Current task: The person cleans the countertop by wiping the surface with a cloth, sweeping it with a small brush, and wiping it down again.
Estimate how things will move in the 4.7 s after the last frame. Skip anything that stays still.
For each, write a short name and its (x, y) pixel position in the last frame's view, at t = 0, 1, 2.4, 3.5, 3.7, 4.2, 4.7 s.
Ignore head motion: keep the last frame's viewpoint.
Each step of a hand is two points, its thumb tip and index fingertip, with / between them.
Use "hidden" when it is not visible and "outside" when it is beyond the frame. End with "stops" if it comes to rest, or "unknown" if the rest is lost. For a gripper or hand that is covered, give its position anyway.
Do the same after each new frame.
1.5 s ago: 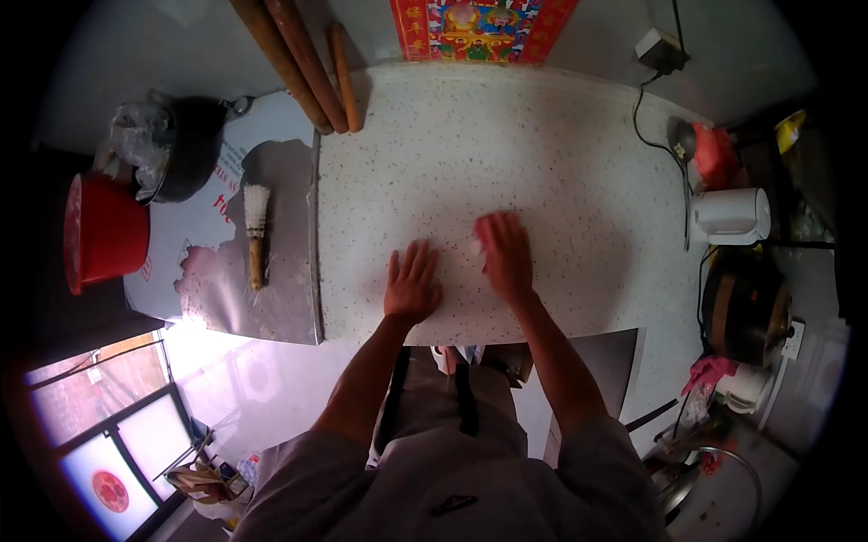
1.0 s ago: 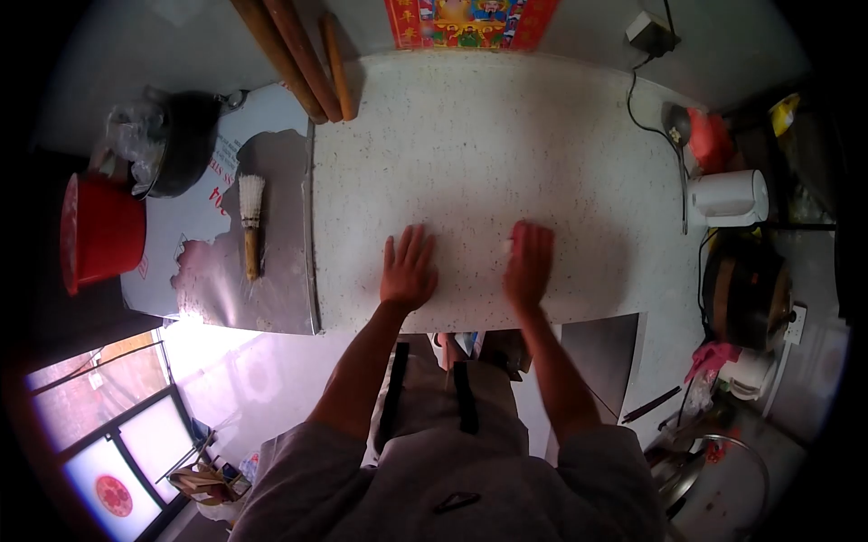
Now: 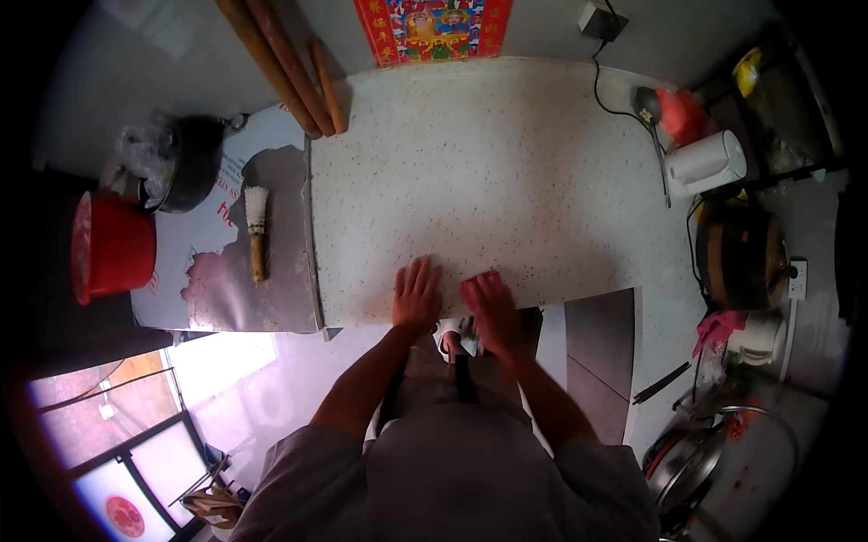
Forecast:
pink cleaning cloth: (481, 290) (458, 291) (486, 280) (520, 282) (560, 251) (596, 250) (596, 239)
left hand: (437, 295)/(436, 267) (404, 316)/(385, 280) (400, 314)/(388, 282) (481, 298)/(476, 263) (491, 287)/(488, 252) (522, 265)/(518, 232) (547, 242)/(538, 209)
right hand: (478, 305)/(479, 287) (450, 306)/(447, 283) (476, 291)/(476, 265) (506, 302)/(509, 277) (553, 262)/(552, 244) (588, 262)/(591, 235) (581, 254)/(591, 227)

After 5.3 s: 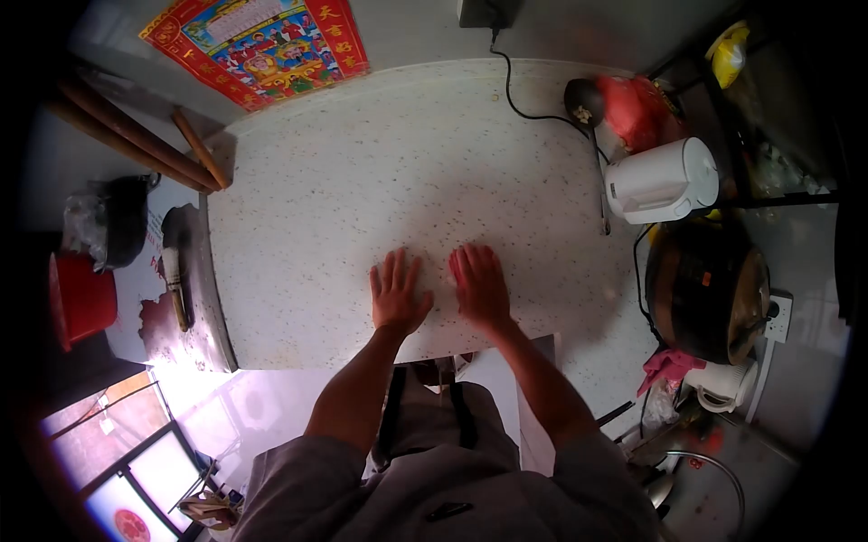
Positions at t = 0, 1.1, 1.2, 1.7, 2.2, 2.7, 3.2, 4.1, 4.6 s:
pink cleaning cloth: (472, 266) (464, 258) (450, 283) (465, 271) (497, 254) (522, 258) (530, 259) (541, 299) (551, 314)
right hand: (460, 281)/(463, 250) (453, 267)/(451, 243) (443, 294)/(436, 274) (457, 282)/(452, 264) (483, 266)/(485, 244) (511, 266)/(517, 244) (517, 268)/(529, 243) (527, 305)/(534, 289) (537, 322)/(546, 302)

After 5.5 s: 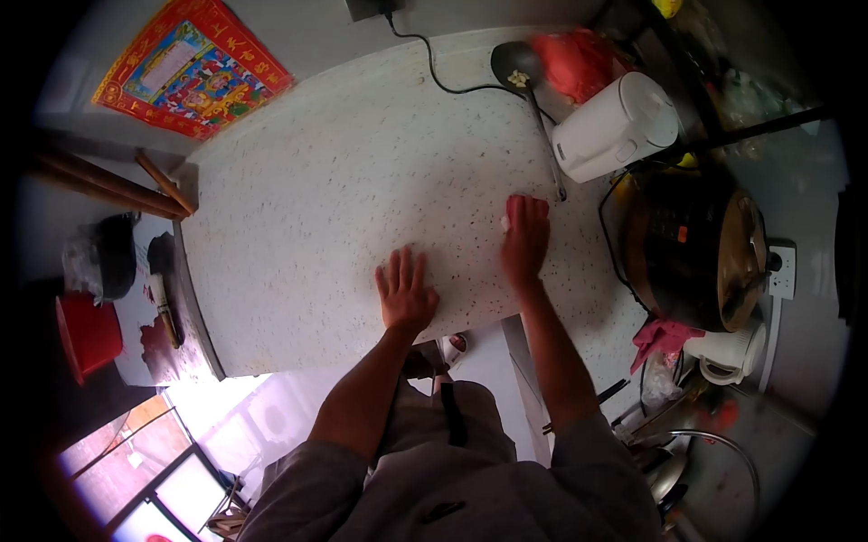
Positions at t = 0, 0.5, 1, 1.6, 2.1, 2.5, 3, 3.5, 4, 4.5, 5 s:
pink cleaning cloth: (526, 215) (481, 231) (458, 245) (510, 208) (521, 234) (527, 253) (525, 270) (479, 285) (412, 316) (353, 333) (347, 330)
right hand: (511, 222)/(511, 205) (470, 239)/(468, 217) (448, 255)/(448, 232) (503, 217)/(506, 191) (511, 243)/(511, 226) (509, 263)/(517, 243) (508, 278)/(517, 250) (463, 300)/(470, 271) (400, 327)/(395, 308) (353, 349)/(338, 324) (340, 339)/(337, 317)

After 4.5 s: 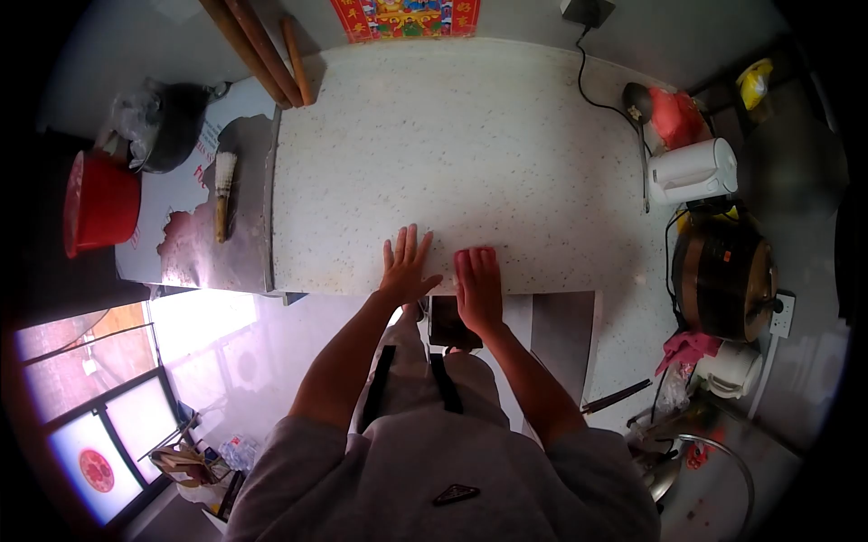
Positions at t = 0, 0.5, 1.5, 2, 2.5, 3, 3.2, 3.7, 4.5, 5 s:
pink cleaning cloth: (475, 266) (470, 263) (468, 220) (455, 211) (434, 211) (441, 196) (455, 170) (507, 129) (431, 229) (422, 207)
left hand: (438, 280)/(426, 232) (426, 274)/(423, 238) (384, 216)/(385, 187) (382, 202)/(379, 171) (383, 202)/(379, 169) (383, 203)/(379, 170) (386, 200)/(382, 167) (402, 166)/(400, 137) (389, 169)/(391, 141) (365, 199)/(364, 172)
right hand: (465, 282)/(465, 252) (451, 271)/(462, 246) (440, 225)/(453, 195) (430, 210)/(441, 185) (417, 212)/(418, 193) (420, 193)/(426, 170) (429, 168)/(441, 143) (485, 120)/(494, 102) (425, 239)/(412, 215) (414, 213)/(402, 190)

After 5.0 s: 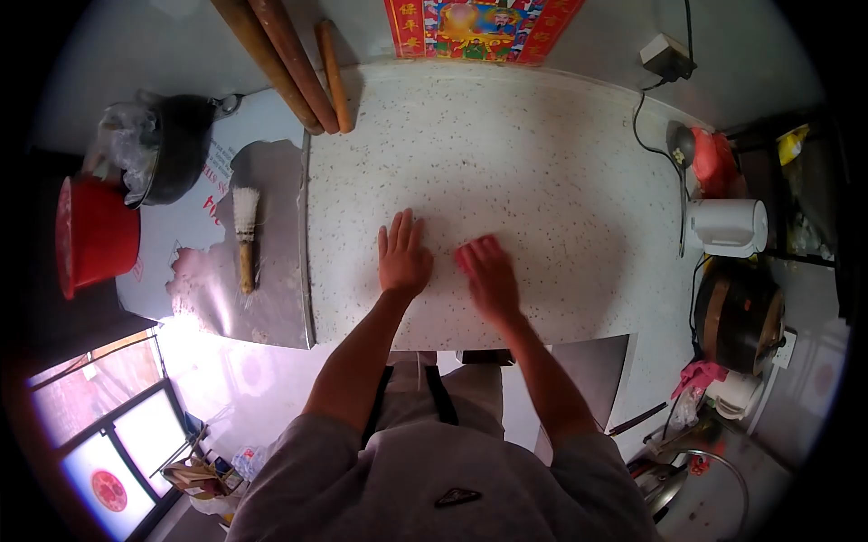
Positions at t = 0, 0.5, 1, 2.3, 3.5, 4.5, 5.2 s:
pink cleaning cloth: (479, 256) (495, 251) (505, 289) (503, 296) stops
small wooden-handled brush with white bristles: (245, 237) (245, 237) (245, 237) (245, 237) (494, 298) (606, 246) (555, 206)
left hand: (422, 250)/(419, 219) (423, 250)/(418, 218) (455, 309)/(449, 272) (284, 323)/(260, 294) (447, 363)/(447, 335) (502, 278)/(504, 235) (460, 252)/(453, 214)
right hand: (480, 271)/(468, 247) (485, 270)/(485, 238) (480, 307)/(493, 279) (292, 324)/(294, 291) (455, 337)/(451, 332) (592, 274)/(609, 261) (546, 244)/(560, 219)

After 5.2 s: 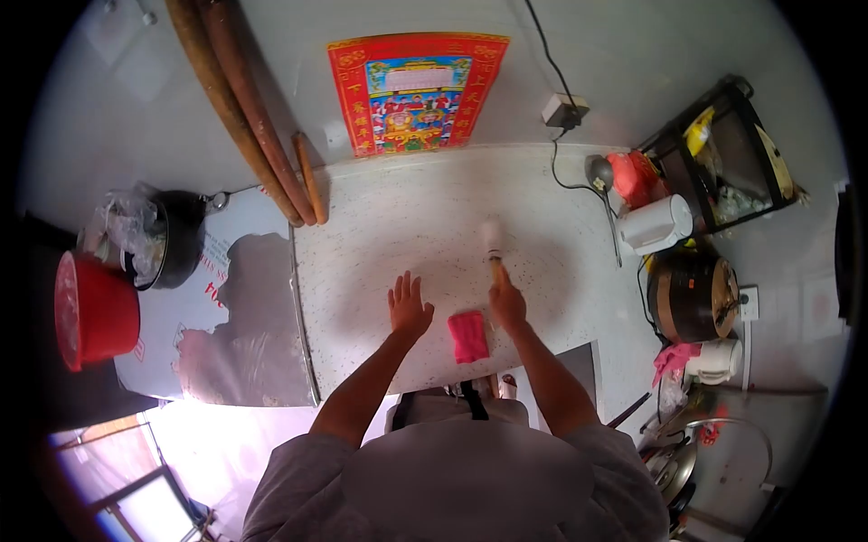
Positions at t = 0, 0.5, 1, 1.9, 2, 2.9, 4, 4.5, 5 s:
small wooden-handled brush with white bristles: (495, 255) (470, 226) (480, 240) (400, 368) (400, 371) (360, 383) (337, 341) (346, 376) (349, 413)
left hand: (426, 306)/(415, 277) (416, 314)/(399, 289) (436, 334)/(430, 321) (395, 368)/(372, 358) (390, 372)/(364, 363) (353, 388)/(332, 380) (345, 392)/(325, 384) (362, 405)/(346, 398) (371, 419)/(363, 416)
right hand: (493, 286)/(501, 264) (478, 252)/(476, 233) (493, 264)/(488, 243) (412, 368)/(392, 353) (414, 369)/(400, 363) (391, 378)/(366, 371) (368, 338)/(347, 324) (374, 369)/(351, 359) (376, 403)/(354, 398)

